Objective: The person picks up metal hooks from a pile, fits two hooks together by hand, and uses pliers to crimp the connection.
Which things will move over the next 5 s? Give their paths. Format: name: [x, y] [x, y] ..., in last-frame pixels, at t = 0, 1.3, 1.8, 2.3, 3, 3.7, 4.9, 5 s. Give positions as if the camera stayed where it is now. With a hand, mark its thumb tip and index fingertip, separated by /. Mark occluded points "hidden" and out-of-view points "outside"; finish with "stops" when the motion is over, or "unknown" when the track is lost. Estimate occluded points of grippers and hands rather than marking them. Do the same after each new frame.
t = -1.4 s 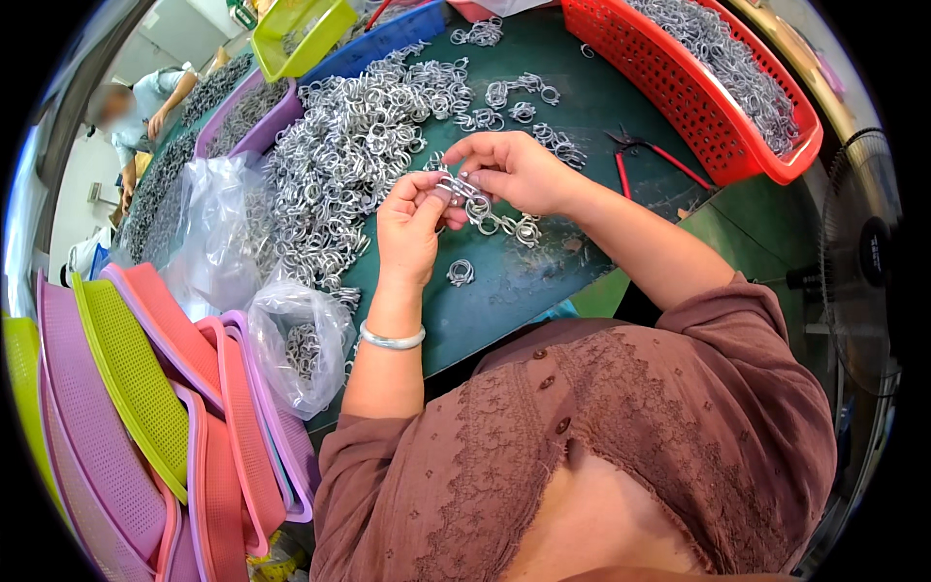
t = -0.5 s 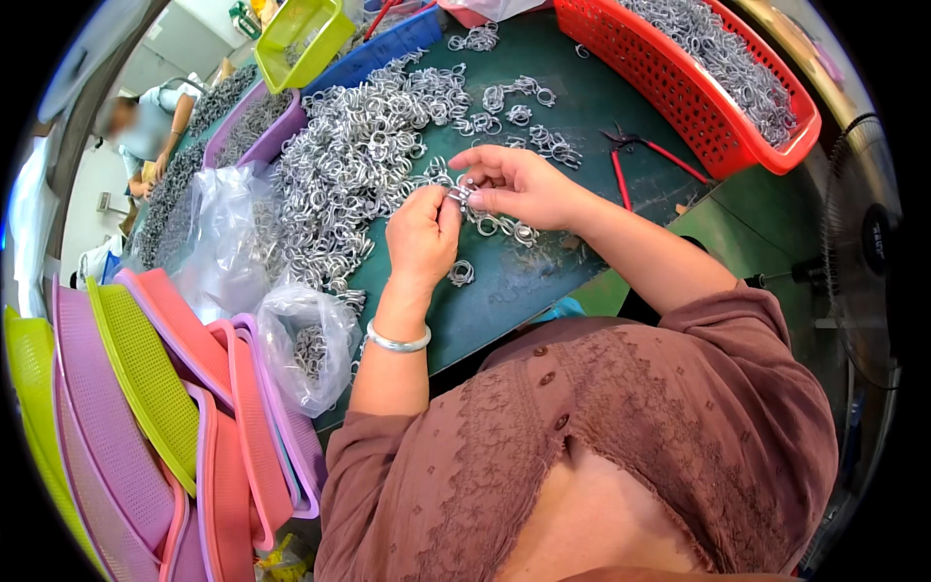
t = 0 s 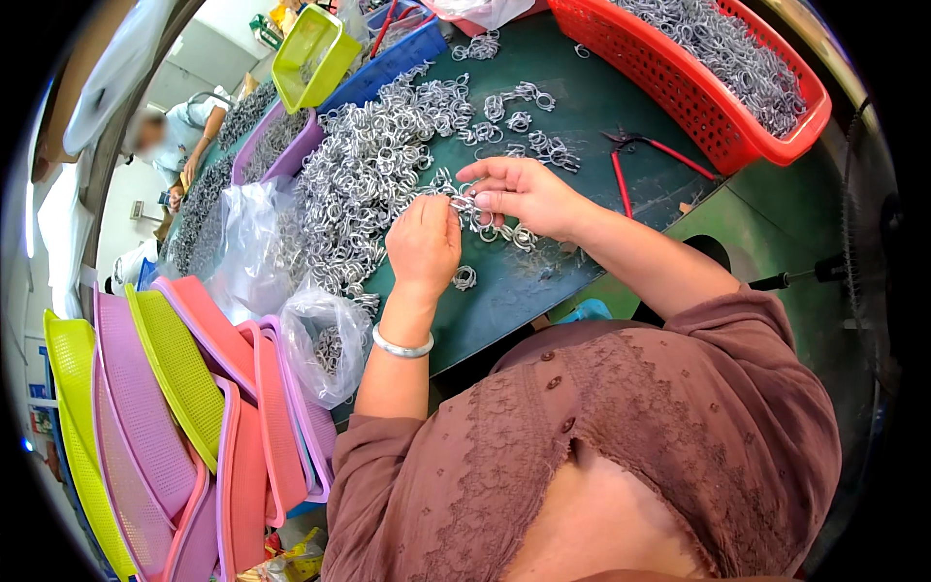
small bunch of silver metal hooks: [464, 202] [493, 189] [486, 173] [485, 173] [493, 176] [485, 191] stops
left hand: [451, 209]/[446, 205] [487, 200]/[479, 195] [476, 182]/[475, 185] [464, 180]/[464, 183] [488, 187]/[486, 172] [467, 176]/[484, 175] [474, 189]/[483, 180] [473, 192]/[478, 180]
right hand: [477, 200]/[457, 181] [499, 171]/[482, 156] [500, 172]/[482, 151] [502, 171]/[487, 143] [503, 166]/[487, 138] [497, 176]/[477, 154] [503, 173]/[488, 148] [503, 173]/[485, 147]

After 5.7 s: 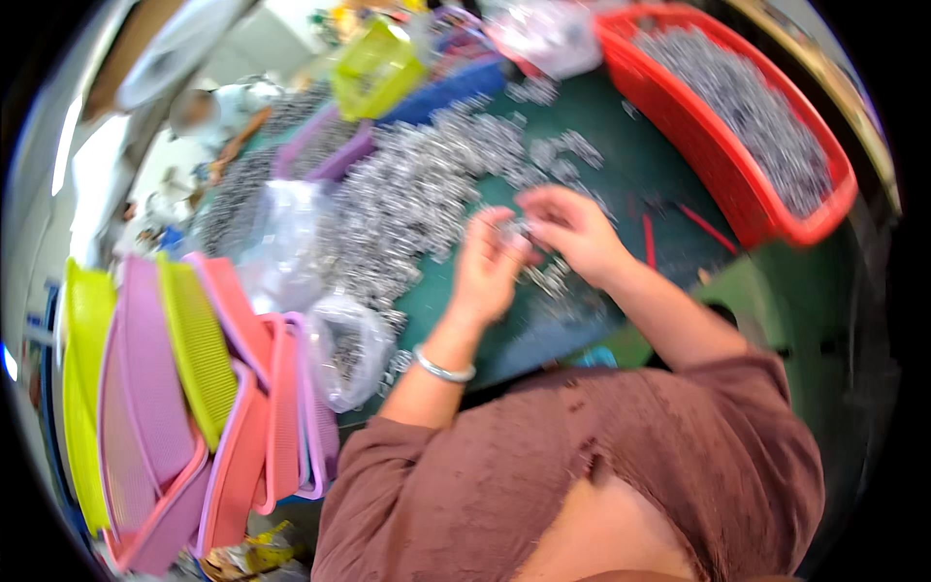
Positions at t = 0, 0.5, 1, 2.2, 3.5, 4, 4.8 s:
small bunch of silver metal hooks: [516, 230] [525, 239] [536, 245] [539, 242] [502, 241] [495, 247] [505, 251]
left hand: [524, 237]/[523, 221] [526, 252]/[525, 238] [532, 251]/[531, 245] [531, 282]/[510, 262] [495, 250]/[487, 232] [495, 259]/[483, 231] [514, 264]/[501, 233]
right hand: [534, 227]/[522, 203] [535, 243]/[524, 215] [540, 240]/[530, 221] [543, 238]/[535, 231] [527, 244]/[516, 217] [518, 246]/[507, 225] [527, 257]/[518, 242]

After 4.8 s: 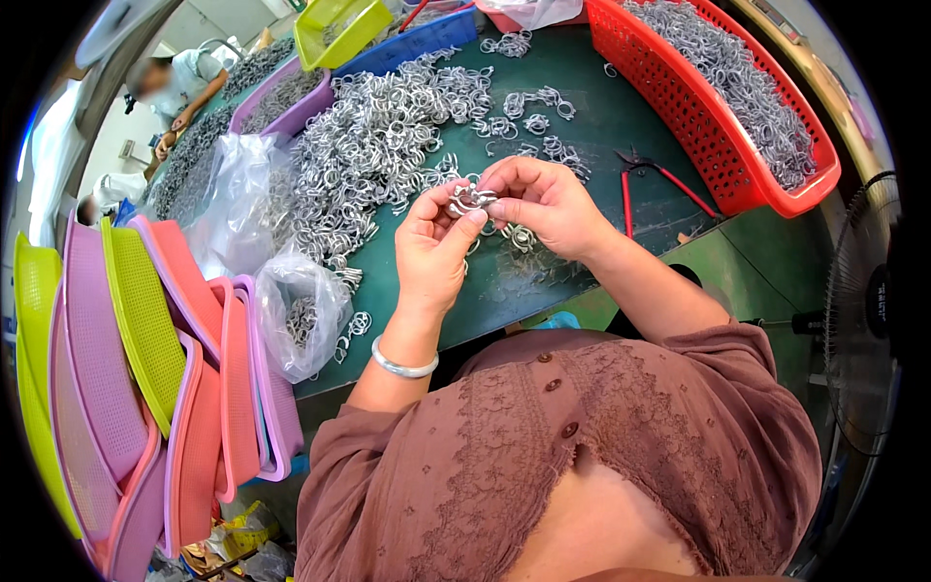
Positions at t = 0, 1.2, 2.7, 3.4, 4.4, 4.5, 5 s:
red-handled pliers: [652, 178] [652, 178] hidden [641, 198] [604, 230] [614, 229] [666, 227]
small bunch of silver metal hooks: [470, 199] [481, 200] [471, 210] [479, 221] [514, 198] [525, 196] [571, 184]
left hand: [480, 214]/[465, 181] [484, 214]/[439, 152] [478, 215]/[471, 201] [469, 224]/[484, 224] [514, 204]/[524, 213] [525, 200]/[534, 211] [572, 191]/[572, 203]
right hand: [494, 206]/[485, 191] [504, 205]/[496, 198] [492, 214]/[479, 209] [644, 206]/[643, 169] [611, 261]/[612, 207] [620, 259]/[621, 206] [658, 246]/[662, 208]

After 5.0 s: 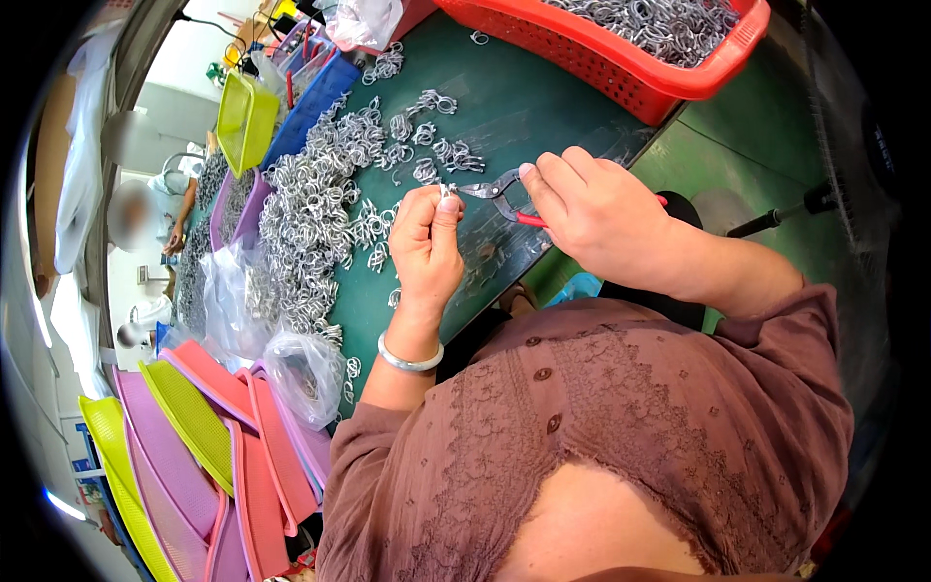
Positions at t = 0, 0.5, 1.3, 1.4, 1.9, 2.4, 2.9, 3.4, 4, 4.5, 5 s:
red-handled pliers: [527, 199] [536, 200] [510, 171] [517, 160] [489, 183] [479, 186] [480, 189] [471, 183] [466, 195] [449, 195] [443, 195]
small bunch of silver metal hooks: [447, 191] [447, 182] [408, 183] [413, 179] [402, 189] [401, 191] [410, 195] [392, 192] [400, 197] [389, 204] [378, 199]
left hand: [448, 199]/[459, 206] [455, 188]/[455, 194] [416, 188]/[427, 194] [407, 182]/[427, 190] [399, 193]/[417, 199] [400, 195]/[418, 201] [409, 199]/[421, 200] [389, 196]/[406, 201] [402, 202]/[405, 207] [391, 210]/[390, 215] [378, 205]/[379, 210]
right hand: [555, 210]/[538, 171] [532, 203]/[549, 228] [530, 184]/[536, 182] [537, 177]/[535, 163] [524, 199]/[493, 153] [503, 192]/[492, 159] [517, 201]/[493, 170] [511, 191]/[482, 165] [495, 205]/[503, 194] [465, 197]/[462, 183] [460, 214]/[463, 210]

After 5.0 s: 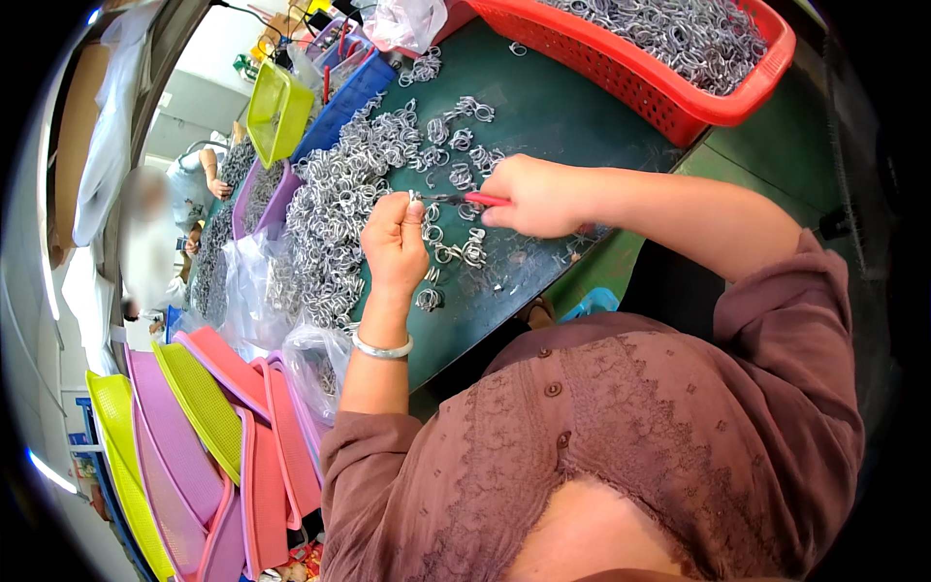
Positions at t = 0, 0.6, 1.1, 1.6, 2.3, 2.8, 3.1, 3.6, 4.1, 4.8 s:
red-handled pliers: [484, 199] [476, 211] [473, 218] [469, 212] [490, 191] [488, 198] [475, 211] [487, 176] [486, 179] [491, 187]
small bunch of silver metal hooks: [415, 198] [397, 194] [391, 196] [397, 192] [406, 192] [414, 194] [405, 191] [401, 192] [408, 187] [422, 196]
left hand: [414, 204]/[415, 208] [402, 200]/[404, 203] [398, 202]/[401, 205] [390, 198]/[408, 205] [403, 199]/[419, 199] [417, 199]/[415, 200] [409, 195]/[407, 195] [398, 192]/[414, 201] [406, 190]/[423, 199] [420, 199]/[427, 206]
right hand: [496, 220]/[498, 216] [466, 215]/[469, 228] [473, 231]/[485, 241] [469, 211]/[466, 230] [515, 214]/[497, 171] [504, 225]/[495, 197] [469, 218]/[483, 232] [514, 186]/[505, 160] [510, 188]/[502, 162] [520, 206]/[504, 181]

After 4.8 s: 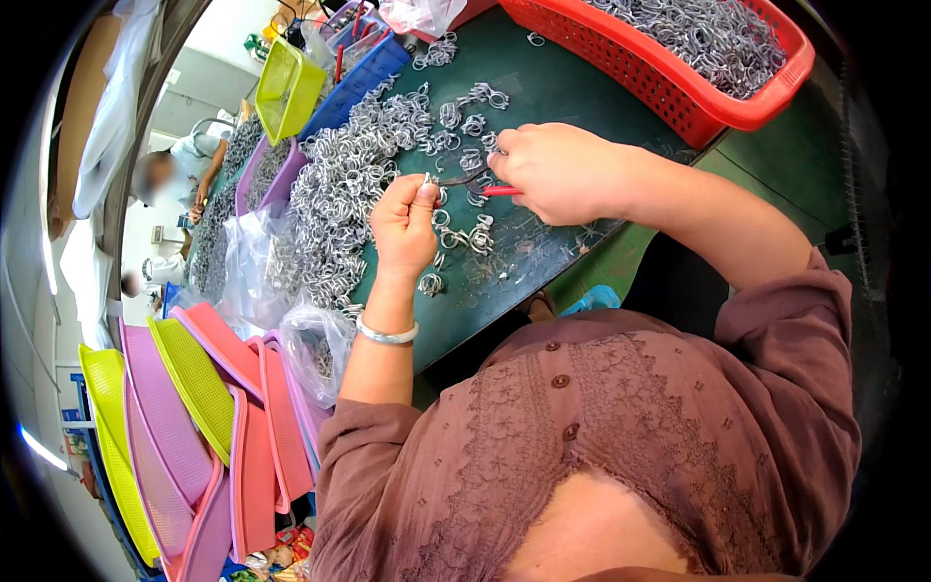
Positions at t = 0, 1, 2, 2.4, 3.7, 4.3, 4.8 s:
red-handled pliers: [502, 175] [487, 176] [456, 197] [500, 179] [594, 137] stops
small bunch of silver metal hooks: [431, 180] [408, 178] [387, 175] [346, 166] [497, 36] hidden hidden
left hand: [429, 184]/[436, 191] [408, 182]/[422, 186] [395, 178]/[399, 183] [341, 168]/[361, 174] [499, 46]/[505, 37] unknown
right hand: [530, 196]/[515, 170] [515, 186]/[494, 156] [452, 198]/[456, 212] [528, 186]/[524, 178] [574, 171]/[576, 146] [577, 166]/[575, 142] [550, 163]/[542, 142]

